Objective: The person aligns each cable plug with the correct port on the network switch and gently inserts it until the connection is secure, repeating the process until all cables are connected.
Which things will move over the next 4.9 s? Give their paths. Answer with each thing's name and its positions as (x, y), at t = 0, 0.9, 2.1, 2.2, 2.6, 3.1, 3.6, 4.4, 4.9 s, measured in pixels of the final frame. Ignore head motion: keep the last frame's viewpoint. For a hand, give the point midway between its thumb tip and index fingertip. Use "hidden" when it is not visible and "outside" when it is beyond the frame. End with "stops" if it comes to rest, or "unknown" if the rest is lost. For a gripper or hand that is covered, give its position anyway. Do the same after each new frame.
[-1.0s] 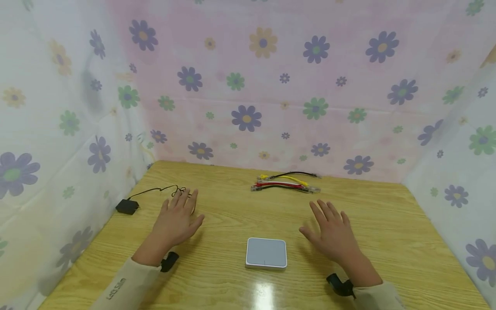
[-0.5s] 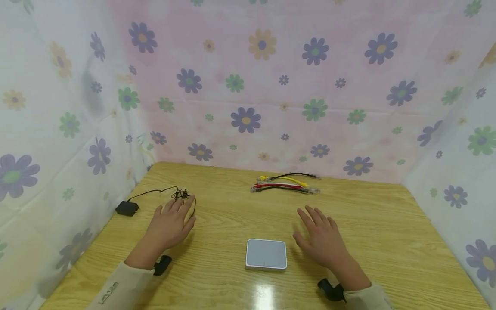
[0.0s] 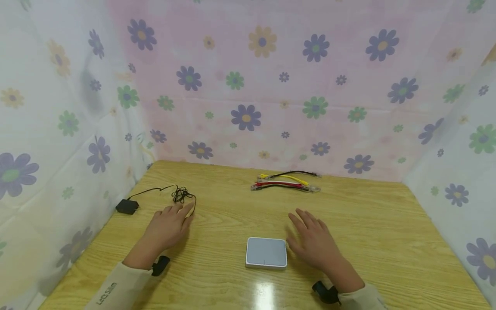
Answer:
black power adapter with cord: (179, 193) (179, 193) (180, 192) (180, 192) (175, 200) (175, 210) (179, 216) (183, 219) (185, 221)
left hand: (188, 212) (186, 223) (191, 226) (193, 226) (205, 233) (220, 237) (227, 245) (233, 249) (236, 250)
right hand: (283, 226) (263, 239) (255, 249) stops

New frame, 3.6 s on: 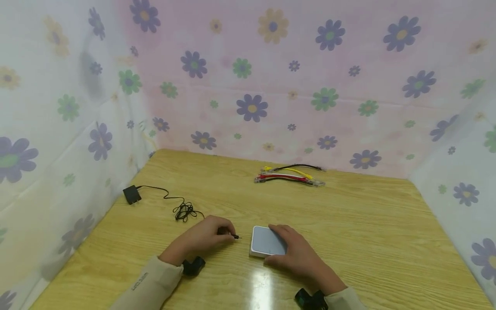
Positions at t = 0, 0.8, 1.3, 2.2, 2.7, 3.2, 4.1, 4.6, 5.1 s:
black power adapter with cord: (184, 210) (188, 213) (190, 215) (190, 215) (191, 216) (191, 216) (191, 217) (190, 218) (196, 210)
left hand: (230, 238) (236, 242) (239, 244) (241, 245) (242, 244) (243, 244) (248, 244) (248, 239) (246, 229)

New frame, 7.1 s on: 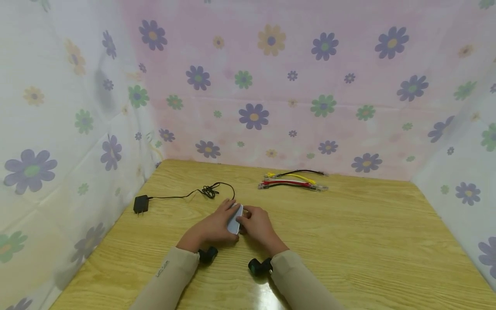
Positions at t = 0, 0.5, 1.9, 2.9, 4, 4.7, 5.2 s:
black ethernet cable: (291, 184) (291, 184) (291, 184) (293, 186) (293, 194) (293, 203) (294, 209)
right hand: (233, 212) (232, 207) (257, 193) (261, 188) (261, 199) (259, 205) (259, 207)

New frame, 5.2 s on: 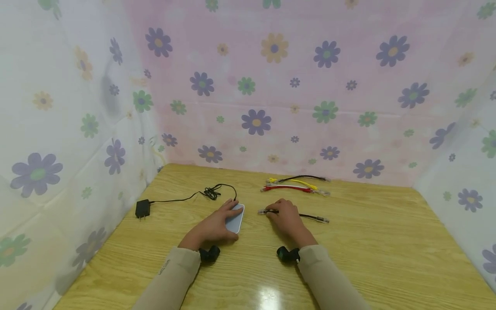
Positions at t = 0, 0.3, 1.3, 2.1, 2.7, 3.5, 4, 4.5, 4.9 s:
black ethernet cable: (296, 214) (295, 221) (290, 228) (285, 230) (282, 232) stops
right hand: (261, 212) (259, 215) (252, 223) (247, 229) (244, 231) stops

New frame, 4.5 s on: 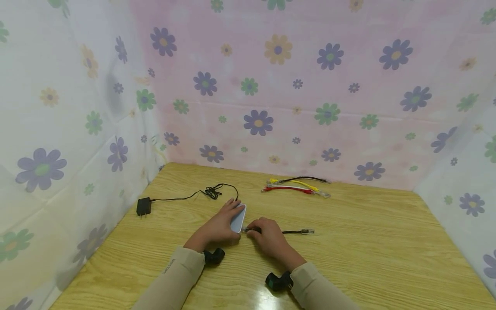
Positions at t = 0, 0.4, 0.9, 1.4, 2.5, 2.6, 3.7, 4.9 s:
right hand: (242, 231) (241, 231) (242, 230) (243, 232) (249, 212) (250, 209) (260, 193) (264, 195)

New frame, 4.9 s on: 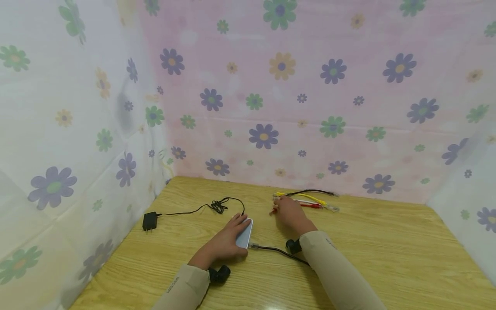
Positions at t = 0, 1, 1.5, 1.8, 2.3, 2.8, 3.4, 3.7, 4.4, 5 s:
red ethernet cable: (301, 204) (303, 213) (304, 217) (300, 220) (298, 222) (298, 223) (294, 230) (292, 231) (292, 235) (293, 240)
right hand: (270, 208) (271, 215) (270, 214) (269, 215) (267, 217) (268, 218) (261, 223) (258, 222) (257, 225) (254, 234)

